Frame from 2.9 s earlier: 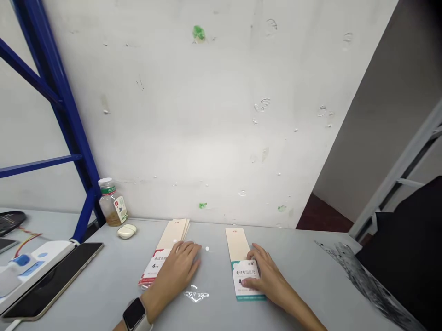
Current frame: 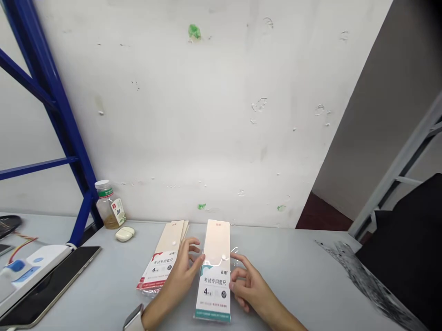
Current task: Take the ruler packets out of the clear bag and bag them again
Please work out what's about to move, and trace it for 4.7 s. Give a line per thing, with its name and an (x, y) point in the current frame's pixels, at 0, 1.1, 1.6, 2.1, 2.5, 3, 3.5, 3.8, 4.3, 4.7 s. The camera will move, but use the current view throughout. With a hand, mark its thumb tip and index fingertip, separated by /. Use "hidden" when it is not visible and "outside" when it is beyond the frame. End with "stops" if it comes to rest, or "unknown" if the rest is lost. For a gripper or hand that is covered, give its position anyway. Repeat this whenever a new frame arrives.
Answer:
teal-labelled ruler card: (215, 269) (208, 255) (210, 257) (221, 263) (223, 262) (222, 256) (220, 252) stops
red-labelled ruler card: (164, 255) (203, 278) (200, 278) (206, 274) (208, 276) (207, 277) hidden hidden hidden hidden
clear plastic bag: (215, 271) (210, 257) (212, 259) (223, 264) (225, 263) (224, 258) (223, 254) stops
left hand: (204, 254)/(203, 247) (194, 258)/(193, 249) (196, 259)/(200, 249) (209, 268)/(209, 248) (216, 324)/(214, 260) (217, 296)/(217, 257) (214, 296)/(214, 254) (197, 262)/(195, 239) (196, 260)/(195, 238) (200, 256)/(195, 237)
right hand: (227, 284)/(228, 256) (235, 271)/(231, 257) (236, 275)/(229, 280) (240, 271)/(236, 258) (241, 267)/(235, 253) (241, 266)/(234, 253) (247, 259)/(243, 244) (244, 261)/(246, 241) unknown

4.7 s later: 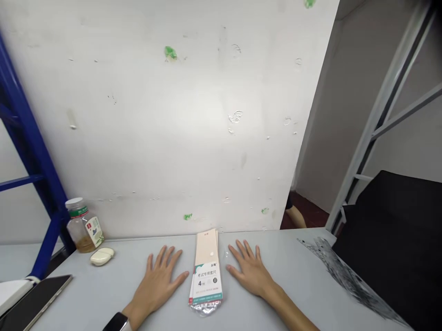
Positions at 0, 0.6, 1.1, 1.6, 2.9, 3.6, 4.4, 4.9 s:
right hand: (228, 265)/(229, 246) (228, 267)/(230, 247) (229, 267)/(231, 248) (228, 265)/(231, 247) (230, 260)/(232, 248) (228, 267)/(232, 248) (220, 279)/(218, 261) (220, 271)/(217, 262)

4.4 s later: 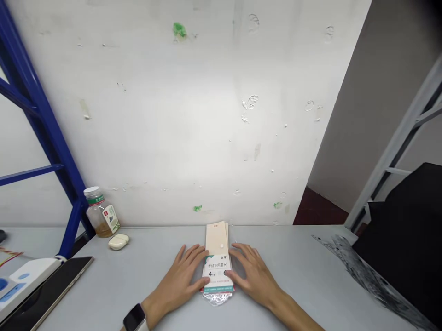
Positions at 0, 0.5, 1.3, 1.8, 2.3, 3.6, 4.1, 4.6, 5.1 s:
teal-labelled ruler card: (218, 257) (215, 260) (224, 258) (231, 259) hidden (247, 247) stops
red-labelled ruler card: hidden hidden (205, 265) (205, 265) (205, 265) (212, 257) (213, 261) (224, 256) (252, 256)
clear plastic bag: (220, 258) (217, 261) (207, 261) (200, 261) (179, 263) (177, 263) (177, 263) (177, 263) hidden
clear plastic bag: hidden hidden hidden hidden (217, 262) (219, 258) (218, 263) (209, 259) (178, 266)
left hand: (208, 278)/(212, 253) (204, 260)/(204, 250) (199, 258)/(202, 246) (191, 255)/(196, 244) (187, 258)/(190, 246) (205, 270)/(210, 257) (206, 264)/(205, 258) (198, 257)/(202, 249) (174, 249)/(177, 247)
right hand: (230, 270)/(227, 253) (230, 263)/(227, 253) (236, 258)/(235, 238) (240, 255)/(241, 233) unknown

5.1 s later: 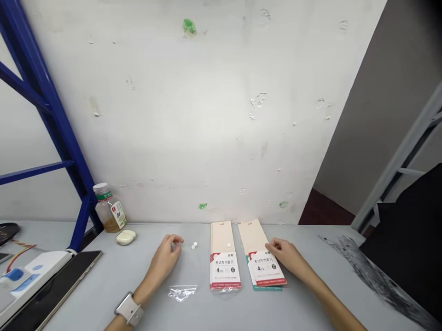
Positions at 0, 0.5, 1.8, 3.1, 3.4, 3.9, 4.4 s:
red-labelled ruler card: (224, 254) (224, 254) (224, 254) (225, 251) (222, 257) (225, 255) (245, 246)
clear plastic bag: (224, 257) (224, 257) (224, 257) (226, 252) (222, 259) (220, 258) (205, 257)
left hand: (180, 245)/(183, 243) (200, 262)/(200, 240) (203, 268)/(205, 243) (211, 266)/(216, 257) (211, 259)/(209, 254) (210, 261)/(206, 257) (199, 244)/(202, 240)
right hand: (265, 245)/(277, 254) (258, 249)/(257, 235) unknown

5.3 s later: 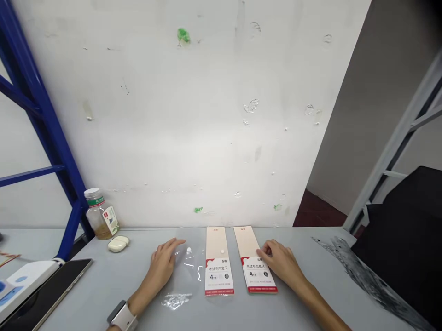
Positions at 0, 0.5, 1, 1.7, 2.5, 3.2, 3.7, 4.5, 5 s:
red-labelled ruler card: (218, 260) (218, 260) (219, 257) (220, 256) (232, 256) (255, 258) (248, 261) (236, 260) (235, 261)
clear plastic bag: (218, 262) (218, 262) (219, 259) (216, 261) (212, 261) (186, 266) (194, 265) (206, 265) (206, 265)
left hand: (172, 256)/(184, 243) (204, 279)/(212, 268) (206, 279)/(213, 264) (206, 264)/(206, 254) (202, 264)/(206, 247) (180, 250)/(179, 247) (185, 254)/(185, 248) (197, 271)/(199, 248) (199, 276)/(198, 247)
right hand: (260, 249)/(266, 257) (232, 270)/(228, 265) (231, 265)/(229, 269) (234, 262)/(236, 267) (242, 255)/(242, 242) (264, 252)/(263, 245) (257, 248)/(254, 247) (243, 266)/(240, 246) (236, 281)/(232, 251)

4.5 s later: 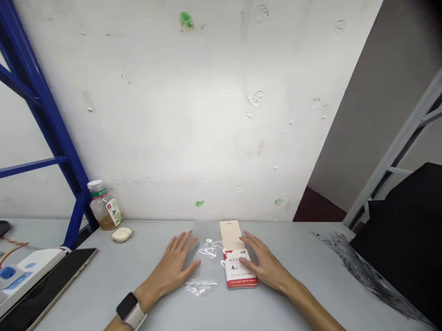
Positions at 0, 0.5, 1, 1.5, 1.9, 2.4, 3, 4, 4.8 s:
right hand: (242, 257)/(239, 239) (235, 272)/(232, 243) (235, 271)/(233, 243) unknown

